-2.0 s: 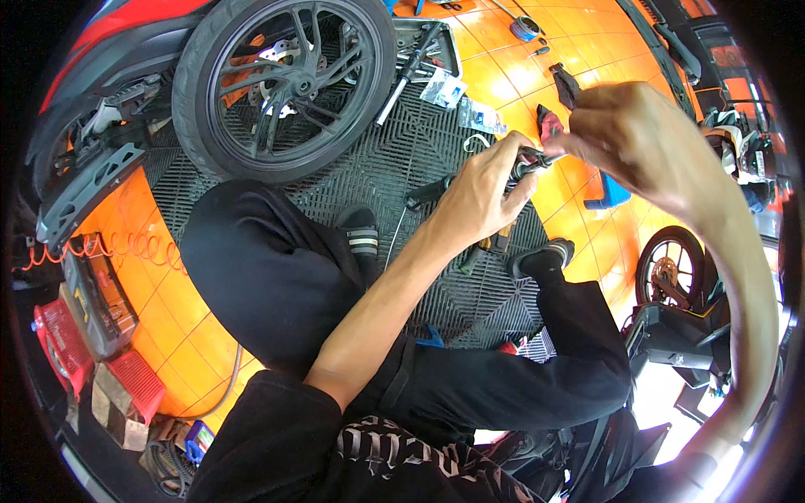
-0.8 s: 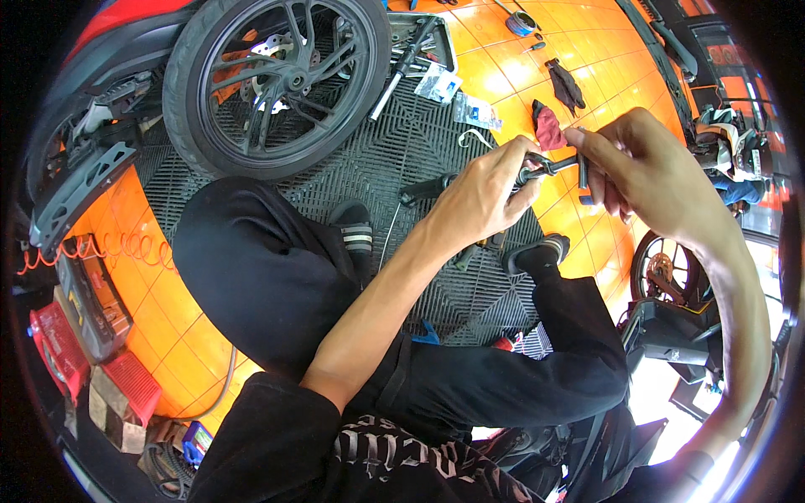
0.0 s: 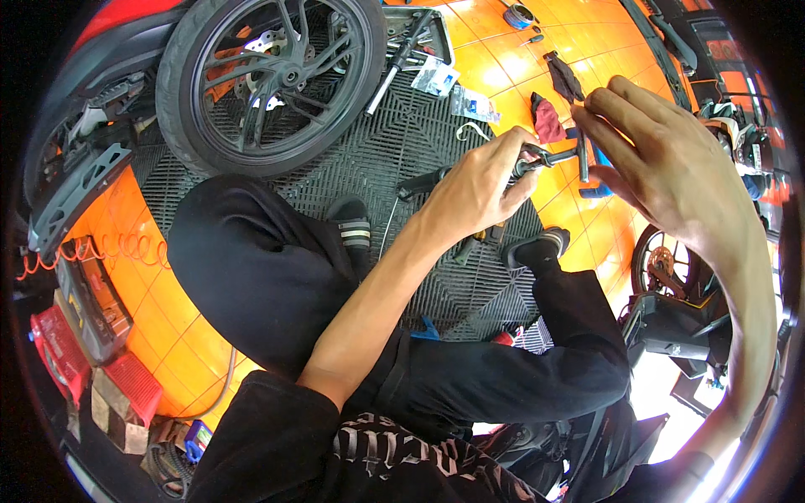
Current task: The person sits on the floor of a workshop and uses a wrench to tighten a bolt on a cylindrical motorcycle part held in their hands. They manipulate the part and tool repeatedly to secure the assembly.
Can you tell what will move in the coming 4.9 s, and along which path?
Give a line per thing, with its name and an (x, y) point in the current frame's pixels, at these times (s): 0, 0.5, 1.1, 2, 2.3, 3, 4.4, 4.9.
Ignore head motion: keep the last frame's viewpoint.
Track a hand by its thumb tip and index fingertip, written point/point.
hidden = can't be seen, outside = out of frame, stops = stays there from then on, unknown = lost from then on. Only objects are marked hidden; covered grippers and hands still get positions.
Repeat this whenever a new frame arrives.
cylindrical motorcycle fork tube: (516, 166) (517, 168) (516, 167) (518, 167) (516, 165) (516, 169) (490, 172) (484, 174)
metal T-handle wrench: (566, 155) (567, 157) (565, 156) (564, 155) (563, 153) (563, 157) (544, 150) (533, 160)
left hand: (538, 174)/(532, 146) (540, 178)/(534, 149) (537, 178)/(534, 148) (540, 177)/(536, 148) (535, 174)/(533, 146) (537, 175)/(534, 148) (515, 158)/(522, 159) (501, 161)/(506, 166)
right hand: (611, 164)/(588, 114) (604, 153)/(590, 115) (604, 173)/(580, 111) (578, 150)/(607, 159) (598, 168)/(586, 114) (601, 173)/(581, 123) (568, 154)/(571, 134) (541, 145)/(574, 151)

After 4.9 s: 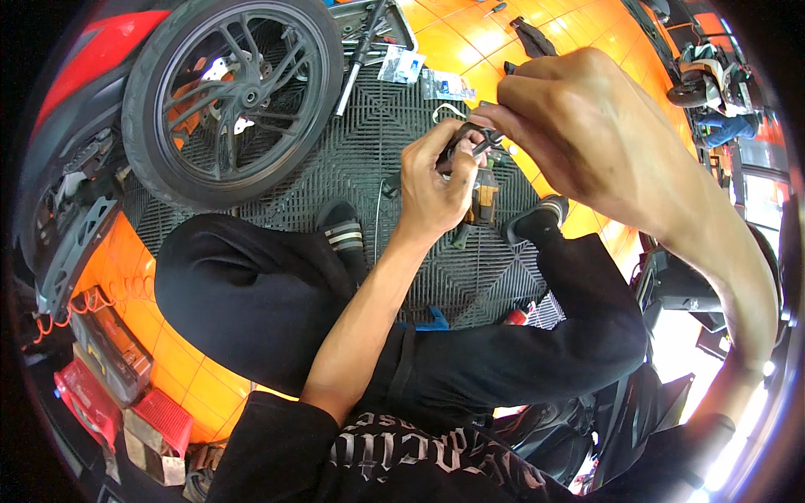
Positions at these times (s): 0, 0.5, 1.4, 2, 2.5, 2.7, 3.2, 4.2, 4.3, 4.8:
cylindrical motorcycle fork tube: (453, 157) (463, 170) (461, 141) (485, 169) (477, 171) (480, 172) (473, 157) (462, 143) (456, 140) (418, 147)
metal T-handle wrench: (491, 135) (498, 146) (493, 107) (518, 156) (521, 154) (523, 159) (507, 132) (490, 112) (483, 106) (451, 108)
left hand: (468, 140)/(476, 144) (498, 182)/(488, 161) (493, 133)/(484, 129) (513, 159)/(501, 148) (504, 177)/(493, 171) (508, 176)/(501, 164) (504, 147)/(491, 143) (494, 138)/(485, 117) (487, 138)/(479, 116) (469, 136)/(451, 125)
right hand: (496, 117)/(536, 116) (520, 168)/(541, 139) (543, 136)/(507, 64) (515, 127)/(566, 161) (570, 184)/(548, 108) (555, 181)/(554, 124) (534, 149)/(521, 105) (494, 105)/(471, 50) (498, 102)/(457, 52) (449, 104)/(446, 84)

